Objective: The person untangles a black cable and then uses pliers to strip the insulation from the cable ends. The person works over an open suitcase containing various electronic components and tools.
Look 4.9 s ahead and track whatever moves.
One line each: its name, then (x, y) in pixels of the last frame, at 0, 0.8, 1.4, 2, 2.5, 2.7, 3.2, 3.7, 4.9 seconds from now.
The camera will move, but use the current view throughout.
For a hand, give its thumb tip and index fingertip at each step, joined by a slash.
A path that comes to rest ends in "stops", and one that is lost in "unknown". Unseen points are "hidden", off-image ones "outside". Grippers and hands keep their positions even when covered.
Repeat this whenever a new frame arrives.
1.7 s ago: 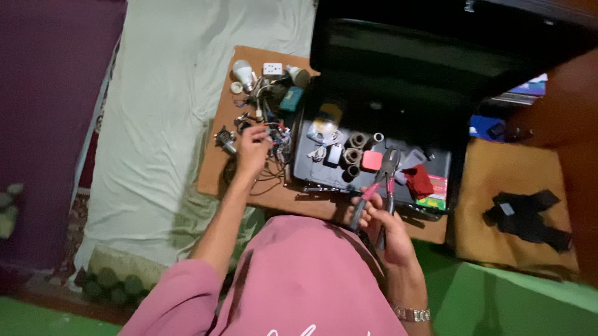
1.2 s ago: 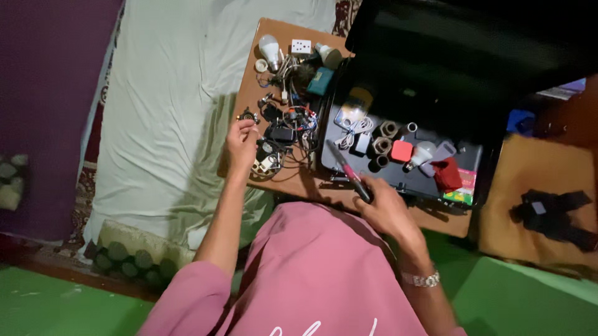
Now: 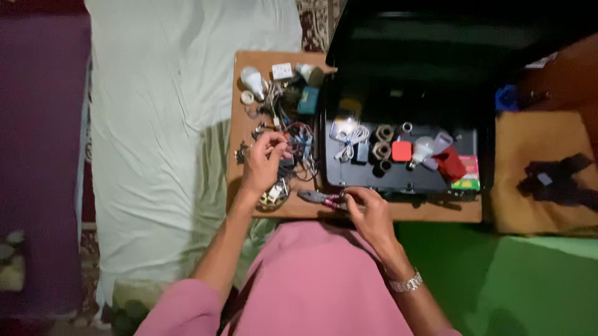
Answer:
pliers with pink and black handles: (332, 200) (343, 216) stops
black cable: (285, 149) (400, 87) (437, 103) (468, 110) (461, 122) (454, 139) (471, 128) (442, 127) (439, 133)
left hand: (284, 144)/(285, 141) (369, 118)/(365, 114) (415, 111)/(406, 110) (438, 134)/(431, 119) (422, 143)/(418, 130) (409, 151)/(401, 143) (380, 119)/(379, 112) (427, 126)/(427, 115) (439, 143)/(432, 132)
right hand: (348, 195)/(349, 187) (410, 104)/(409, 78) (468, 96)/(440, 88) (524, 85)/(495, 73) (527, 86)/(488, 93) (583, 94)/(542, 108) outside/(573, 96) (440, 110)/(418, 109) (423, 111)/(401, 81)

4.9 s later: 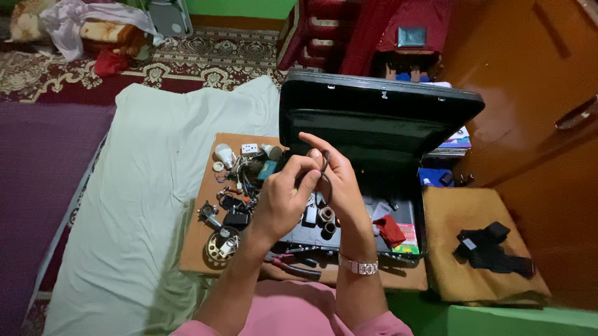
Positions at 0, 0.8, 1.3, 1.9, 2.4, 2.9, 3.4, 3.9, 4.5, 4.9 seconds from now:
black cable: (324, 168) (321, 173) (346, 171) (343, 167) (328, 166) (310, 156) (307, 166) (309, 171) (357, 179) (317, 174)
left hand: (316, 171)/(313, 165) (299, 169)/(294, 166) (305, 159)/(298, 159) (325, 178)/(313, 172) (326, 183)/(316, 182) (315, 172)/(303, 180) (308, 180)/(300, 168) (298, 163)/(305, 159) (288, 171)/(283, 170) (312, 165)/(305, 165)
right hand: (312, 153)/(302, 137) (327, 151)/(317, 151) (349, 141)/(324, 158) (338, 143)/(319, 148) (319, 148)/(305, 145) (319, 153)/(300, 151) (310, 158)/(301, 158) (331, 162)/(316, 184) (476, 160)/(447, 170) (324, 180)/(312, 176)

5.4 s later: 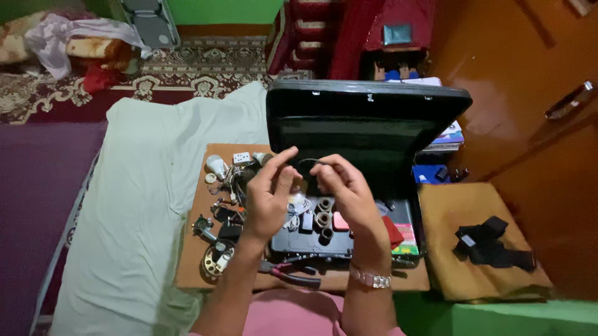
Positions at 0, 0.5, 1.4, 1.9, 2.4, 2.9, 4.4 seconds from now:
black cable: (308, 161) (325, 168) (352, 176) (347, 198) (371, 195) (372, 190) (337, 180)
left hand: (292, 170)/(292, 156) (302, 174)/(306, 158) (313, 189)/(319, 175) (328, 206)/(327, 201) (279, 206)/(275, 202) (256, 210)/(252, 215) (320, 194)/(322, 198)
right hand: (324, 172)/(316, 171) (310, 177)/(304, 170) (355, 161)/(349, 168) (416, 160)/(396, 176) (470, 170)/(451, 181) (476, 172)/(458, 179) (376, 166)/(353, 153)

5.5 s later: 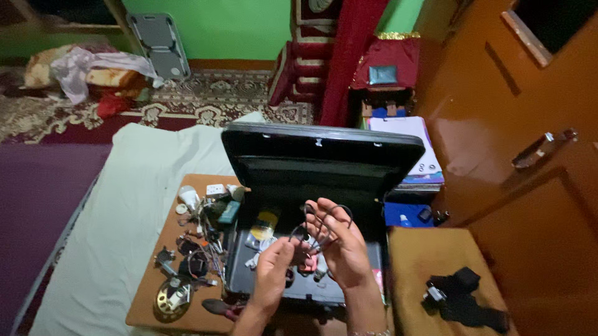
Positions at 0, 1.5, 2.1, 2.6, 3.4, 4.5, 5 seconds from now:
black cable: (318, 229) (270, 201) (265, 181) (263, 189) (253, 195) (265, 207) (273, 208)
left hand: (288, 243)/(305, 245) (262, 226)/(267, 219) (246, 200)/(253, 192) (253, 210)/(255, 202) (242, 207)/(247, 203) (230, 201)/(242, 192) (244, 207)/(236, 191)
right hand: (330, 217)/(322, 201) (282, 204)/(275, 189) (290, 184)/(268, 180) (278, 198)/(266, 188) (272, 206)/(267, 204) (314, 190)/(297, 201) (327, 193)/(313, 197)

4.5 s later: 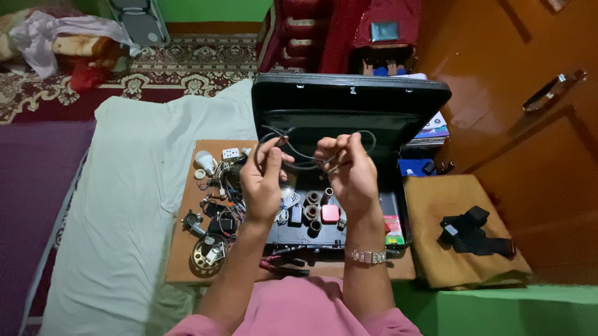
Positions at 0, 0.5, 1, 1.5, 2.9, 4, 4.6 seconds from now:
black cable: (308, 154) (316, 155) (311, 149) (317, 152) (333, 159) (323, 163) (327, 154)
left hand: (275, 149)/(283, 141) (284, 158)/(273, 143) (298, 163)/(288, 135) (301, 167)/(292, 148) (296, 163)/(310, 163) (304, 170)/(304, 161) (305, 175)/(306, 156)
right hand: (355, 135)/(340, 146) (370, 136)/(359, 139) (343, 141)/(337, 149) (308, 164)/(304, 161) (330, 157)/(332, 173) (325, 147)/(322, 161) (324, 146)/(311, 143)

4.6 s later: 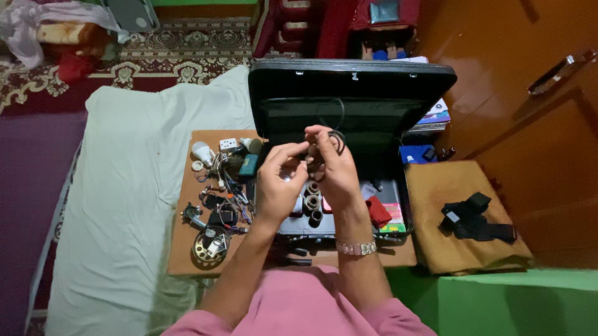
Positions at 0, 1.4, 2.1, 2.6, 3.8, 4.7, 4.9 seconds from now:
black cable: (327, 142) (334, 149) (330, 148) (335, 149) (345, 149) (333, 150) (332, 148)
left hand: (304, 164)/(305, 145) (304, 158)/(313, 157) (310, 163)/(309, 160) (317, 168)/(321, 160) (325, 175)/(323, 164) (311, 162)/(321, 136) (318, 167)/(317, 127)
right hand: (324, 134)/(310, 131) (337, 134)/(331, 119) (338, 141)/(325, 122) (349, 136)/(347, 123) (361, 129)/(341, 136) (317, 157)/(310, 149) (322, 148)/(314, 156)

